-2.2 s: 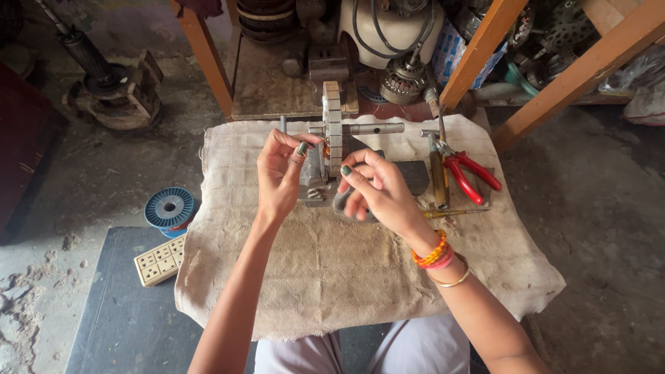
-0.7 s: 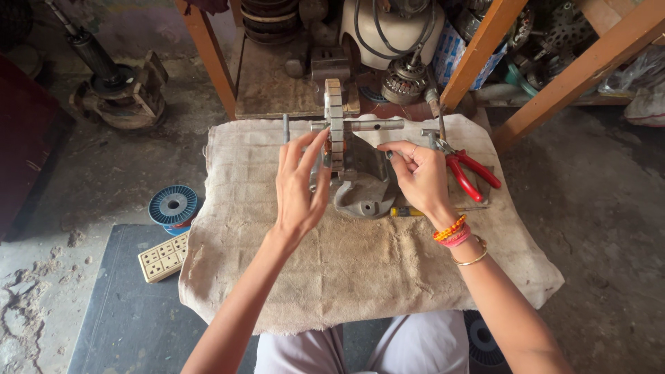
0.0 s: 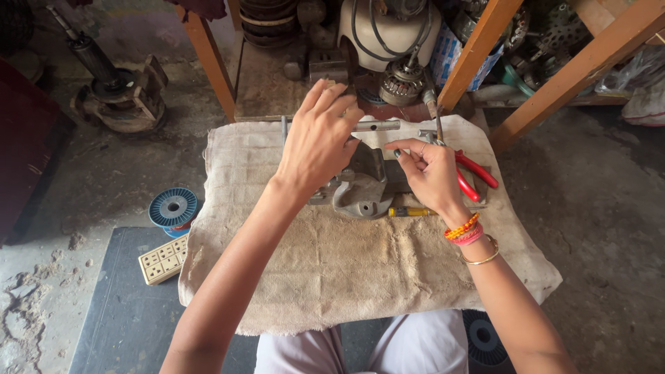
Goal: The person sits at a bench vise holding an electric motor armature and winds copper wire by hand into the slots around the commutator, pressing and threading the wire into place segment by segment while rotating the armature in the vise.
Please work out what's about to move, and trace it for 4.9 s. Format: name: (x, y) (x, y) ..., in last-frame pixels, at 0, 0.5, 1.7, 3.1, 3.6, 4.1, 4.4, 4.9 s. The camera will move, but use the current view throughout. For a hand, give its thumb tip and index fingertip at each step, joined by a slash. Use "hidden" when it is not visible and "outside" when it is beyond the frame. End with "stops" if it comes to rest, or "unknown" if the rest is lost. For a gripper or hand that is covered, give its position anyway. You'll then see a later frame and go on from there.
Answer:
thin copper wire: (384, 148) (362, 138) (348, 136) (322, 124) (318, 140) (332, 176) (334, 179) (338, 179)
left hand: (353, 138)/(358, 110) (348, 130)/(354, 128) (348, 134)/(346, 127) (301, 115)/(301, 109) (279, 128)/(283, 125) (316, 181)/(319, 175) (347, 198)/(352, 189) (358, 211)/(362, 201)
right hand: (402, 155)/(389, 148) (390, 142)/(368, 143) (346, 136)/(342, 135) (349, 135)/(346, 131) (347, 136)/(344, 131) (349, 181)/(341, 179) (339, 171)/(338, 164) (346, 171)/(343, 156)

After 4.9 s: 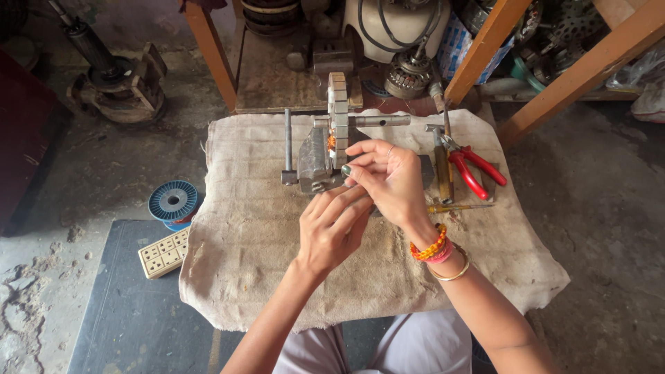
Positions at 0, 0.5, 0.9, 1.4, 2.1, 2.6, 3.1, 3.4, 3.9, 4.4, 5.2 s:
thin copper wire: (343, 175) (330, 152) (329, 153) (331, 151) (345, 147) (359, 138) (365, 146) (373, 152) (364, 125) (355, 134) (366, 102)
left hand: (363, 208)/(368, 198) (324, 146)/(323, 133) (323, 151)/(326, 145) (318, 149)/(319, 134) (316, 140)/(320, 129) (312, 141)/(320, 127) (356, 152)/(357, 90) (355, 148)/(355, 94) stops
right hand: (351, 167)/(348, 151) (339, 170)/(330, 157) (341, 173)/(331, 158) (349, 172)/(338, 154) (375, 151)/(361, 143) (397, 145)/(376, 134) (386, 156)/(370, 145) (396, 163)/(381, 153) (388, 147)/(377, 125) (360, 138)/(355, 135) (382, 111)/(381, 100)

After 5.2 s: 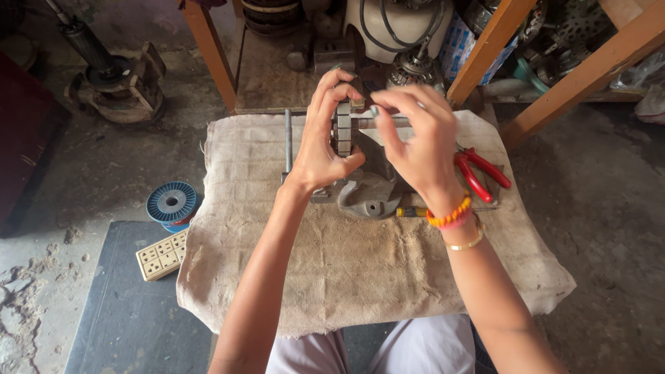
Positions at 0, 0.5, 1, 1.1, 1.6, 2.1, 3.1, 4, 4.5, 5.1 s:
thin copper wire: (368, 103) (355, 130) hidden hidden hidden hidden hidden (332, 143) stops
left hand: (357, 149)/(356, 98) (361, 148)/(356, 100) (362, 147)/(355, 98) (359, 147)/(355, 99) (327, 136)/(352, 88) (329, 137)/(353, 92) (326, 133)/(352, 92) stops
right hand: (385, 112)/(384, 101) (358, 140)/(355, 116) (355, 139)/(354, 116) (360, 133)/(353, 117) (357, 135)/(352, 116) stops

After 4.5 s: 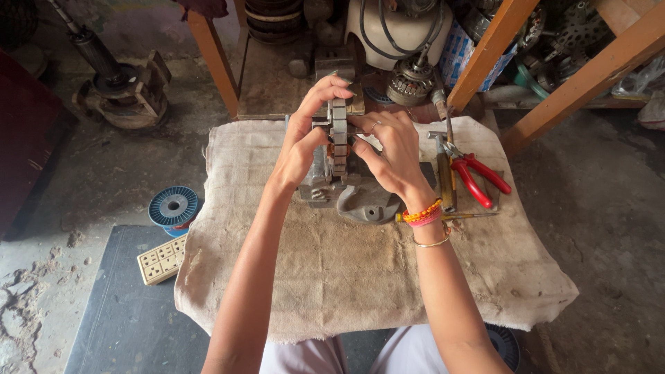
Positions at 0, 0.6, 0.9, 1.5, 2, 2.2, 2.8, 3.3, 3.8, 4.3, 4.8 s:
left hand: (325, 141)/(349, 98) (323, 140)/(350, 98) (322, 136)/(348, 98) (325, 140)/(348, 98) (320, 146)/(350, 96) (328, 146)/(353, 95) (324, 145)/(354, 97) (327, 147)/(352, 96) (329, 149)/(351, 97) (333, 151)/(351, 97) (334, 151)/(351, 96)

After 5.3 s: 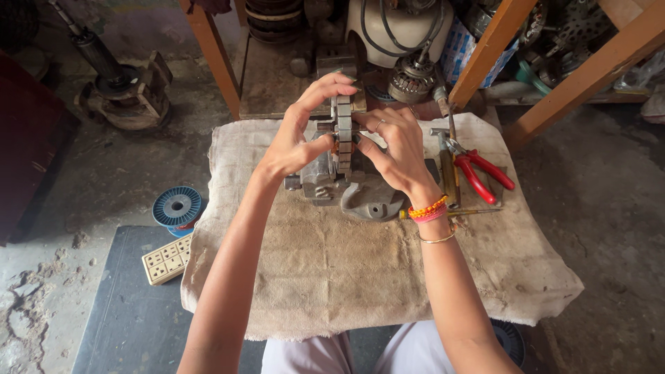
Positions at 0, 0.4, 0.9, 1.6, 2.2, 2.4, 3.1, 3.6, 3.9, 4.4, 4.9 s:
thin copper wire: (335, 146) (335, 146) (336, 146) (335, 145) (334, 146) (335, 146) (334, 145) (335, 146) (389, 132) (354, 146) (361, 129)
left hand: (331, 144)/(352, 95) (329, 143)/(352, 96) (329, 143)/(352, 95) (324, 139)/(352, 96) (328, 145)/(353, 96) (329, 143)/(353, 96) (328, 144)/(352, 96) (325, 143)/(351, 96) (327, 137)/(351, 96) (326, 130)/(349, 97) (328, 130)/(350, 97)
right hand: (353, 140)/(353, 119) (354, 140)/(354, 118) (358, 139)/(354, 118) (360, 137)/(354, 120) (360, 137)/(354, 120) (360, 139)/(355, 120) (354, 145)/(355, 121) (368, 141)/(356, 116) (403, 142)/(399, 128) (358, 153)/(355, 144) (368, 132)/(366, 124)

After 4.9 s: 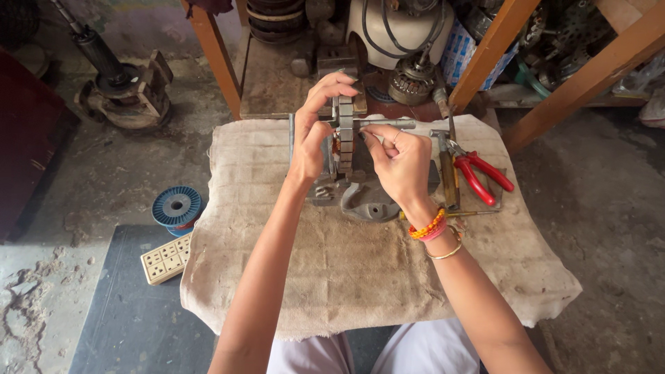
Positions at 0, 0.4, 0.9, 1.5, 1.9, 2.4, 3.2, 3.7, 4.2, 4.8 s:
thin copper wire: (362, 130) (364, 112) (364, 115) (361, 122) (352, 125) (351, 117) (342, 124) (336, 138) (350, 140) (352, 143)
left hand: (329, 130)/(351, 98) (347, 140)/(354, 94) (358, 120)/(351, 92) (341, 102)/(351, 88) (336, 103)/(351, 90) (343, 89)/(345, 80) (321, 118)/(329, 113) (307, 134)/(312, 125) (312, 135)/(315, 126) (315, 143)/(320, 127)
right hand: (369, 133)/(366, 125) (374, 112)/(373, 107) (369, 114)/(372, 111) (377, 130)/(375, 118) (359, 130)/(356, 120) (355, 127)/(355, 123) (354, 130)/(355, 126) (360, 149)/(356, 140) (369, 144)/(366, 140) (372, 149)/(369, 144)

